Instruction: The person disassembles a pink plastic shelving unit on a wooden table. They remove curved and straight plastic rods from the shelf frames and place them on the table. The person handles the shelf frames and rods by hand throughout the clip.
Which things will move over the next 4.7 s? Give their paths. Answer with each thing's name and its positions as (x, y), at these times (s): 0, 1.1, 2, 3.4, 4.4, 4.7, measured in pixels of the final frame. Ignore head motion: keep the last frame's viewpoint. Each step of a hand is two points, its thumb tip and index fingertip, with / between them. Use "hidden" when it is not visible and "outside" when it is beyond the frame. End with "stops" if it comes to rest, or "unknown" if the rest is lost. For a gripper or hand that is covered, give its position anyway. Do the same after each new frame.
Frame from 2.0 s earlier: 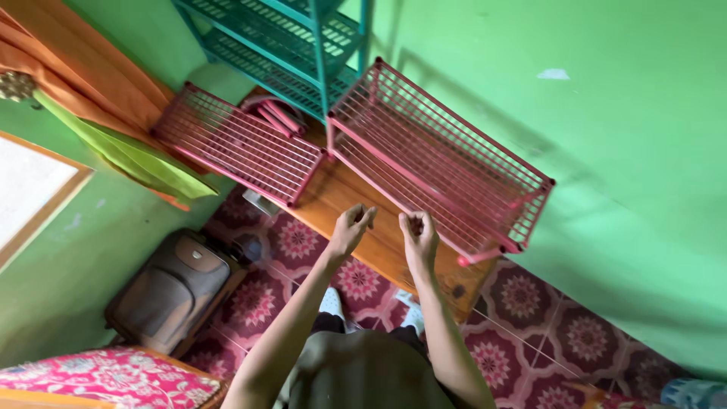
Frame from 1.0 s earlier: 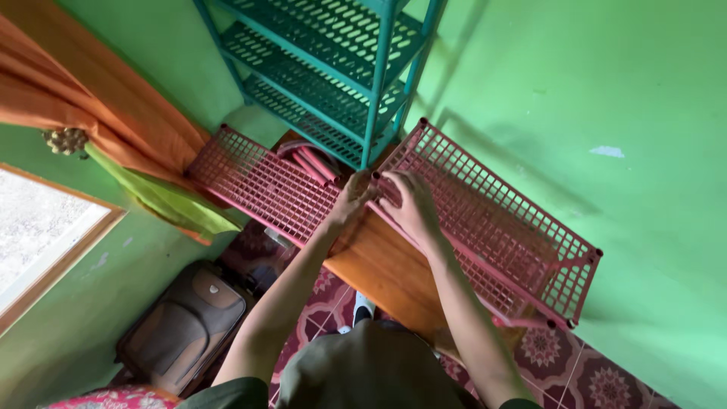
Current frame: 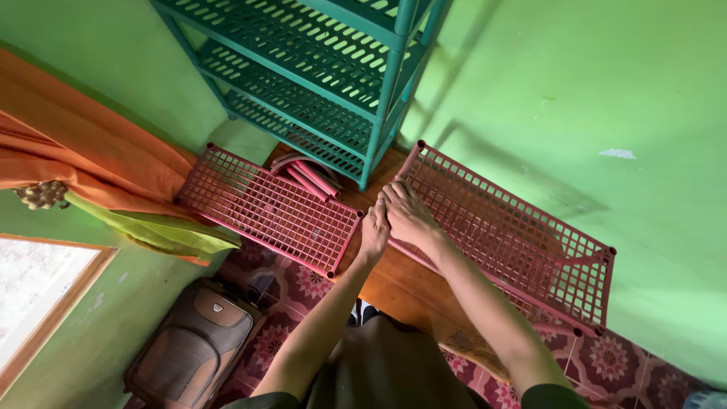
pink grid shelf panel: (503, 233) (508, 234) (507, 236) (512, 236) (522, 239) (516, 257)
left hand: (379, 201)/(391, 211) (375, 194)/(392, 197) (421, 154)/(429, 142) (427, 175)/(432, 180) (407, 196)/(414, 200) (389, 215)/(400, 213)
right hand: (391, 213)/(385, 195) (389, 223)/(381, 181) (430, 142)/(435, 139) (444, 158)/(456, 140) (486, 287)/(464, 281) (510, 299)/(504, 287)

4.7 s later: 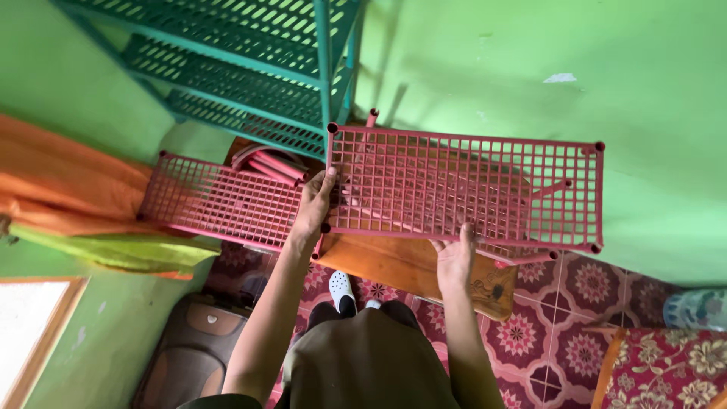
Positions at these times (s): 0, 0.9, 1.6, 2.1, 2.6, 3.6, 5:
pink grid shelf panel: (463, 189) (346, 239) (225, 233) (239, 201) (239, 194) stops
straight pink plastic rod: (319, 242) (319, 242) (319, 242) (319, 242) (319, 242) (319, 242) (320, 148)
left hand: (333, 171)/(347, 169) (262, 299)/(272, 287) (137, 284)/(157, 276) (195, 236)/(193, 225) (194, 230)/(199, 221) (269, 239)/(268, 245) (335, 190)/(328, 182)
right hand: (466, 229)/(460, 221) (337, 283)/(339, 269) (304, 286)/(306, 278) (294, 248)/(298, 242) (281, 240)/(284, 235) (311, 245)/(311, 248) (318, 155)/(327, 170)

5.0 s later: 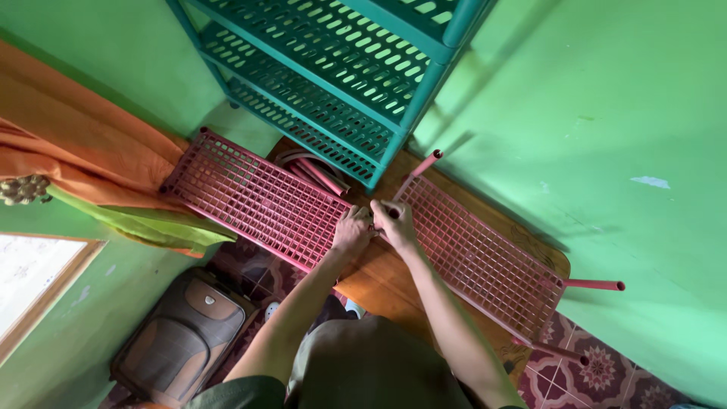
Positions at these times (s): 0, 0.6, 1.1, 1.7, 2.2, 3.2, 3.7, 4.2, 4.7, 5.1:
straight pink plastic rod: (389, 214) (346, 191) (320, 169) (322, 177) (318, 184) hidden hidden hidden hidden hidden
left hand: (377, 234)/(372, 223) (321, 199)/(321, 189) (304, 182)/(306, 154) (312, 188)/(314, 164) (348, 222)/(337, 228) (496, 352)/(498, 345) (526, 363)/(539, 347) (540, 362)/(544, 340) (541, 373)/(545, 348) (542, 370)/(542, 353)
right hand: (375, 203)/(380, 221) (374, 190)/(373, 190) (345, 170)/(347, 170) (337, 184)/(345, 180) (390, 249)/(389, 260) (551, 366)/(574, 376) (563, 344)/(553, 346) (557, 343)/(551, 354) (550, 349)/(549, 362) (547, 352)/(552, 366)

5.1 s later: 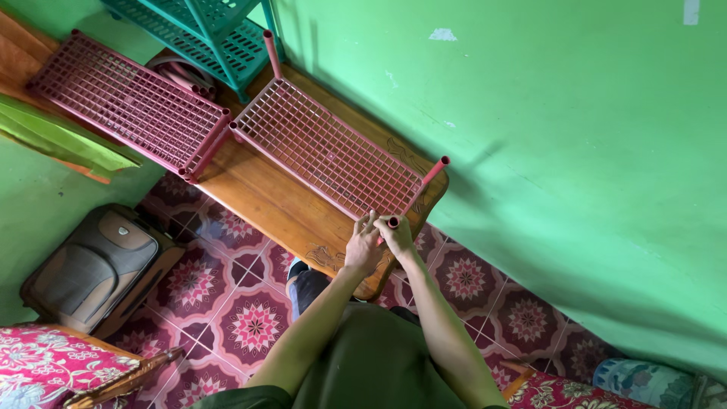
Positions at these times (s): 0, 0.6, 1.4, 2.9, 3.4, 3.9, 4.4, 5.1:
straight pink plastic rod: (392, 224) (392, 225) (360, 244) (187, 155) (179, 52) (207, 59) (205, 67) (171, 48)
left hand: (380, 247)/(381, 230) (377, 246)/(381, 225) (354, 261)/(348, 253) (170, 156)/(174, 143) (172, 71)/(171, 41) (204, 72)/(207, 44) (199, 72)/(202, 46) (172, 58)/(176, 62)
right hand: (377, 223)/(381, 235) (377, 222)/(377, 233) (376, 218)/(370, 232) (218, 162)/(226, 158) (207, 61)/(216, 62) (224, 64)/(232, 70) (226, 65)/(237, 70) (221, 93)/(223, 100)

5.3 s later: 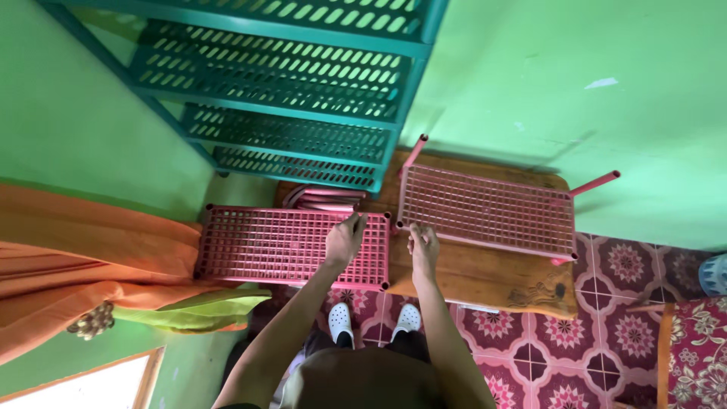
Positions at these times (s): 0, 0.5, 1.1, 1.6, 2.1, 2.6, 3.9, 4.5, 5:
straight pink plastic rod: (415, 151) (415, 151) (415, 151) (421, 146) (420, 145) (426, 136) (340, 184) (343, 189) (338, 191)
left hand: (363, 218)/(359, 224) (414, 214)/(411, 210) (432, 160)/(419, 139) (426, 146)/(418, 144) (426, 142)/(419, 144) (432, 140)/(422, 128) (328, 203)/(321, 180) (328, 207)/(322, 184) (333, 197)/(327, 202)
right hand: (413, 226)/(415, 234) (457, 231)/(455, 228) (446, 179)/(449, 170) (416, 175)/(428, 151) (417, 178)/(429, 153) (418, 185)/(427, 160) (366, 182)/(367, 177) (362, 186)/(370, 176) (393, 198)/(391, 197)

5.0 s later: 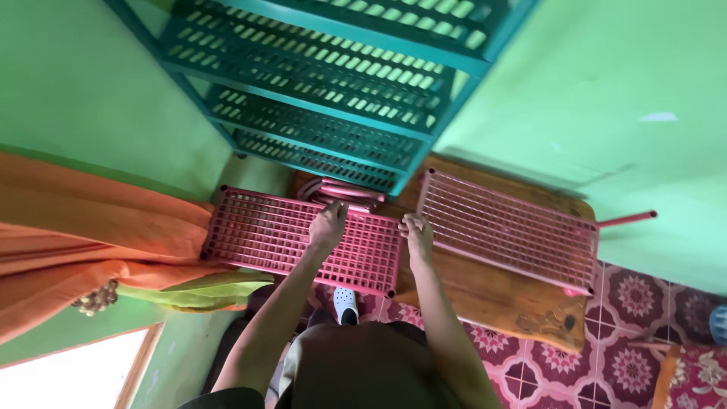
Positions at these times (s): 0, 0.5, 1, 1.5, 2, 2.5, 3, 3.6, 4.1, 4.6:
straight pink plastic rod: (627, 219) (627, 219) (627, 219) (627, 219) (627, 219) (610, 232) (615, 235) (624, 223) (595, 284) (541, 330)
left hand: (347, 207)/(341, 210) (463, 290)/(454, 286) (543, 327)/(536, 319) (593, 276)/(586, 257) (620, 252)/(610, 230) (650, 239)/(642, 232) (658, 240)/(648, 236) (680, 233)/(664, 231) (644, 299)/(620, 292) (568, 371)/(550, 363)
right hand: (408, 215)/(406, 213) (513, 304)/(510, 299) (577, 343)/(572, 338) (627, 306)/(623, 302) (634, 266)/(632, 256) (608, 246)/(609, 237) (608, 248)/(602, 242) (616, 252)/(611, 238) (638, 274)/(618, 269) (580, 328)/(574, 324)

